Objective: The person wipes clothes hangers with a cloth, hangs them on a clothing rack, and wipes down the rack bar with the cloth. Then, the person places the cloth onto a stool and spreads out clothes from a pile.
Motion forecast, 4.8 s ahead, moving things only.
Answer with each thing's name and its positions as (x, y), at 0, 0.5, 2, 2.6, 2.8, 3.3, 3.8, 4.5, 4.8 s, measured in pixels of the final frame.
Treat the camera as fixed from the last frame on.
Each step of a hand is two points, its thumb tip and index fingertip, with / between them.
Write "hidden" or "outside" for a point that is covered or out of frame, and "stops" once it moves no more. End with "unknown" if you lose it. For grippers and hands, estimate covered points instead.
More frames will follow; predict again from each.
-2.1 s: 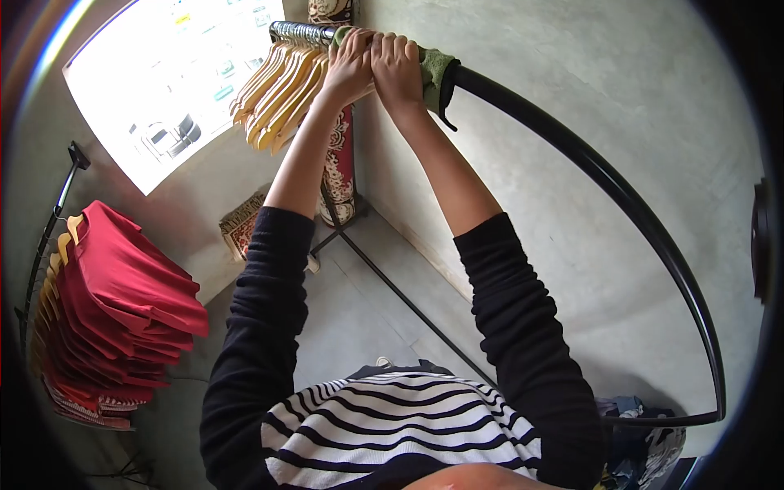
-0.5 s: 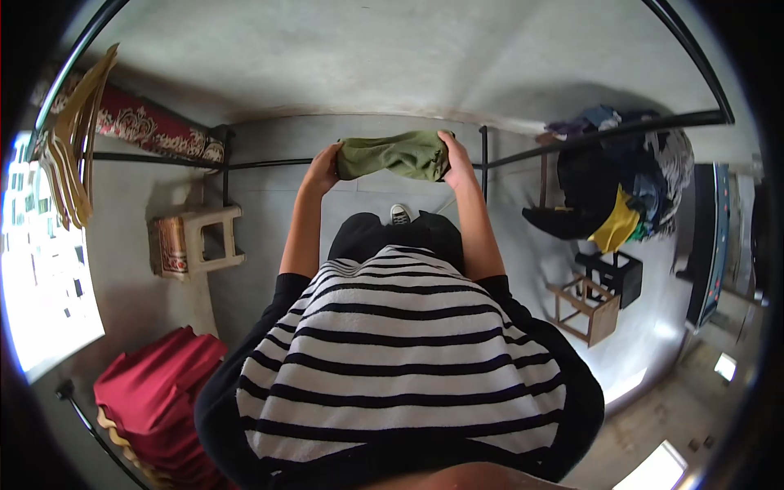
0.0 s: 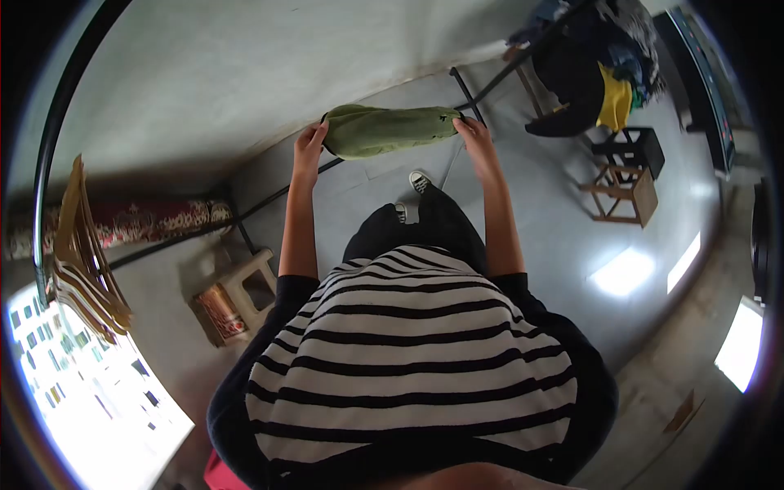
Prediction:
green cleaning cloth: (390, 130) (463, 180) (617, 215) (672, 191) (668, 185) (669, 198) (648, 201) stops
left hand: (325, 123)/(331, 128) (423, 142)/(422, 149) (620, 182)/(620, 184) (662, 167)/(664, 179) (662, 167)/(667, 179) (681, 184)/(676, 198) (653, 196)/(649, 191) (651, 188)/(650, 180) (647, 181)/(647, 175)
right hand: (455, 121)/(453, 124) (526, 196)/(513, 195) (631, 243)/(625, 239) (688, 185)/(689, 185) (688, 183)/(686, 182) (679, 208)/(677, 209) (658, 212)/(657, 214) (657, 207)/(659, 213) (652, 205)/(655, 209)

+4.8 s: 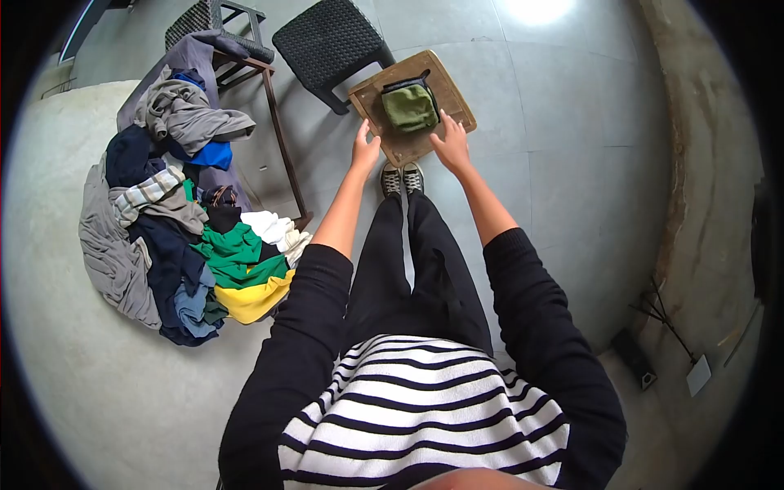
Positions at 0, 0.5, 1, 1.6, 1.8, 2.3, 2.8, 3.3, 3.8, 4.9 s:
grey long-sleeved shirt: (115, 247) (115, 247) (115, 247) (115, 247) (115, 247) (115, 247) (139, 257) (144, 260) (140, 264) (146, 280)
left hand: (378, 136)/(365, 118) (353, 136)/(338, 116) (272, 180)/(247, 164) (178, 400)/(160, 400) (189, 425)/(172, 425) (169, 391)/(153, 391) (127, 347)/(115, 347) (135, 342)/(124, 343) (124, 362)/(132, 360) (142, 401)/(141, 391)
right hand: (430, 135)/(442, 109) (408, 141)/(414, 108) (324, 144)/(305, 107) (157, 354)/(119, 350) (161, 391)/(127, 389) (142, 344)/(117, 346) (102, 282)/(86, 296) (102, 271)/(96, 273) (68, 289)/(73, 277) (126, 326)/(100, 354)

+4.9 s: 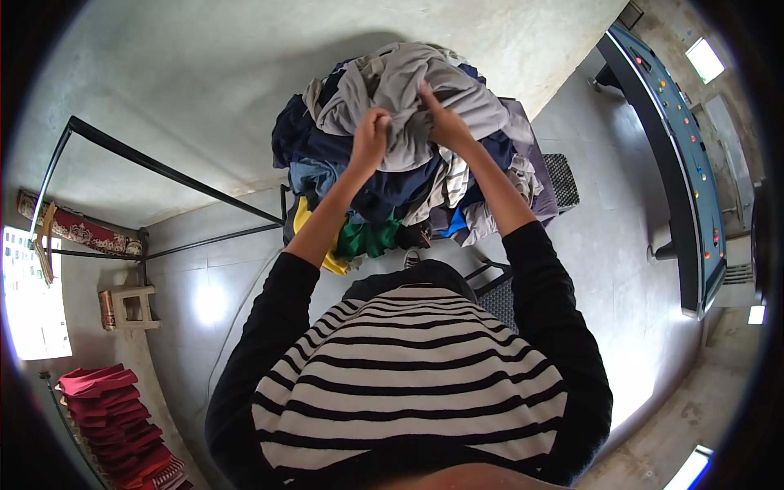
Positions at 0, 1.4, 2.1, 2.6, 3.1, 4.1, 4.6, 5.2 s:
grey long-sleeved shirt: (404, 108) (413, 72) (401, 117) (412, 131) (408, 129) (419, 140) (423, 135) (439, 87)
left hand: (385, 115)/(387, 115) (359, 15)/(352, 17) (381, 111)/(374, 114) (375, 100)/(373, 104) (425, 137)/(419, 136) (418, 96)/(415, 95) (407, 60)/(401, 64) outside
right hand: (432, 129)/(424, 82) (492, 27)/(496, 16) (464, 98)/(464, 94) (476, 127)/(471, 128) (421, 89)/(419, 94) (446, 92)/(447, 90) (497, 93)/(502, 99) (555, 26)/(539, 11)

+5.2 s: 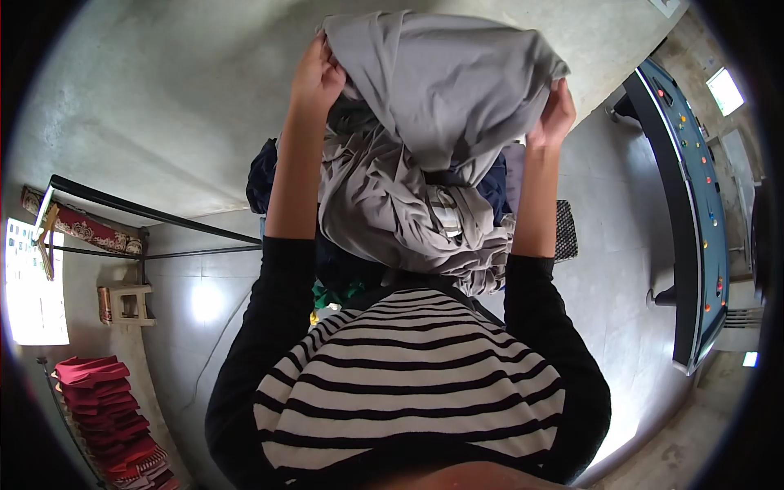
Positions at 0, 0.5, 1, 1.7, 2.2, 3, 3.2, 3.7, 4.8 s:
grey long-sleeved shirt: (426, 135) (399, 168) (373, 214) (370, 236) (368, 222) (378, 213) (376, 212) (367, 196) (383, 199)
left hand: (320, 34)/(334, 32) (384, 188)/(371, 183) (255, 145)/(258, 154) (314, 301)/(313, 298) (296, 226)/(289, 213) (281, 212)/(289, 215) (288, 162)/(306, 173) (214, 164)/(229, 156) (239, 194)/(249, 184)
right hand: (566, 82)/(546, 58) (446, 196)/(437, 191) (501, 209)/(500, 168) (432, 311)/(432, 303) (454, 237)/(467, 227) (502, 221)/(481, 223) (507, 174)/(491, 167) (508, 156)/(515, 144) (571, 188)/(560, 173)

